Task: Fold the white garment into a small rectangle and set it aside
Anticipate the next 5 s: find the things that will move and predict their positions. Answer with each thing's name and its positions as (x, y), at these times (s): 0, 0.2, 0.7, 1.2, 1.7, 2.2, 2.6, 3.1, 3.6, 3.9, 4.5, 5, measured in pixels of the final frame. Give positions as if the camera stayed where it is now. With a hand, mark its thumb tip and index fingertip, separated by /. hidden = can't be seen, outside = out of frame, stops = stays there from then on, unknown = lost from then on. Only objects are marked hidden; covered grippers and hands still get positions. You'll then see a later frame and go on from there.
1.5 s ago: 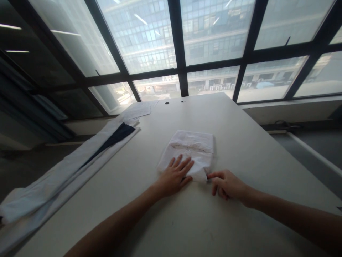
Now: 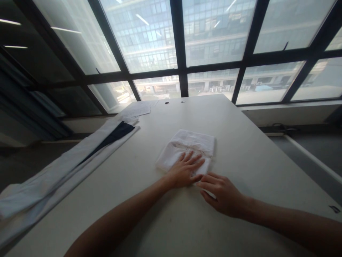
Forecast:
white folded garment: (188, 155) (188, 155) (188, 157) (189, 157) (189, 156) (188, 155) (189, 155) (181, 164) (185, 165) (185, 167) (184, 165) (182, 163)
left hand: (203, 177)/(205, 160) (203, 177)/(205, 160) (172, 162)/(175, 152) (185, 163)/(188, 153) (205, 170)/(204, 155) (202, 173)/(204, 161) (182, 160)/(180, 150) (167, 159)/(170, 153) (172, 173)/(178, 157) (174, 174)/(181, 161) (182, 177)/(191, 161) (193, 178)/(203, 165)
right hand: (203, 191)/(201, 194) (200, 197)/(195, 196) (203, 203)/(194, 196) (203, 173)/(200, 175) (206, 139)/(208, 136) (203, 138)/(203, 136) (202, 137)/(202, 137) (199, 169)/(191, 170) (197, 195)/(184, 184) (209, 168)/(202, 155) (209, 165)/(204, 157) (210, 159)/(207, 148)

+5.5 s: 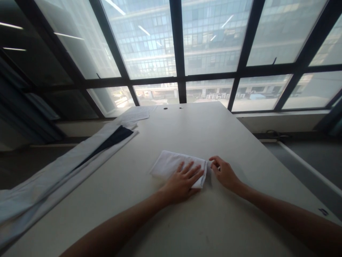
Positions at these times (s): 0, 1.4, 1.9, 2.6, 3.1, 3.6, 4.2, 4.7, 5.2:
white folded garment: (179, 168) (184, 162) (183, 161) (186, 160) (186, 160) (186, 160) (186, 159) (212, 132) (216, 127)
left hand: (200, 191)/(205, 172) (170, 156)/(173, 149) (176, 156)/(176, 149) (157, 151)/(158, 148) (164, 154)/(164, 153) (163, 153)/(164, 151) (157, 149)/(160, 147) stops
right hand: (212, 164)/(208, 161) (193, 154)/(190, 148) (186, 153)/(191, 146) (210, 143)/(207, 145) (204, 147)/(202, 146) (205, 146)/(203, 144) (178, 187)/(172, 169) (206, 142)/(202, 135) (196, 137)/(200, 133)

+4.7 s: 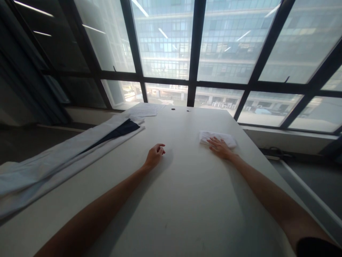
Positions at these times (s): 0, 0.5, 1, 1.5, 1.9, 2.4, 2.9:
white folded garment: (217, 139) (222, 135) (223, 135) (225, 131) stops
right hand: (210, 148)/(207, 141) (200, 141)/(205, 138) (217, 143)/(221, 138) (220, 137)/(224, 134) (213, 137)/(215, 132) (213, 135)/(215, 132) (215, 138)/(217, 136)

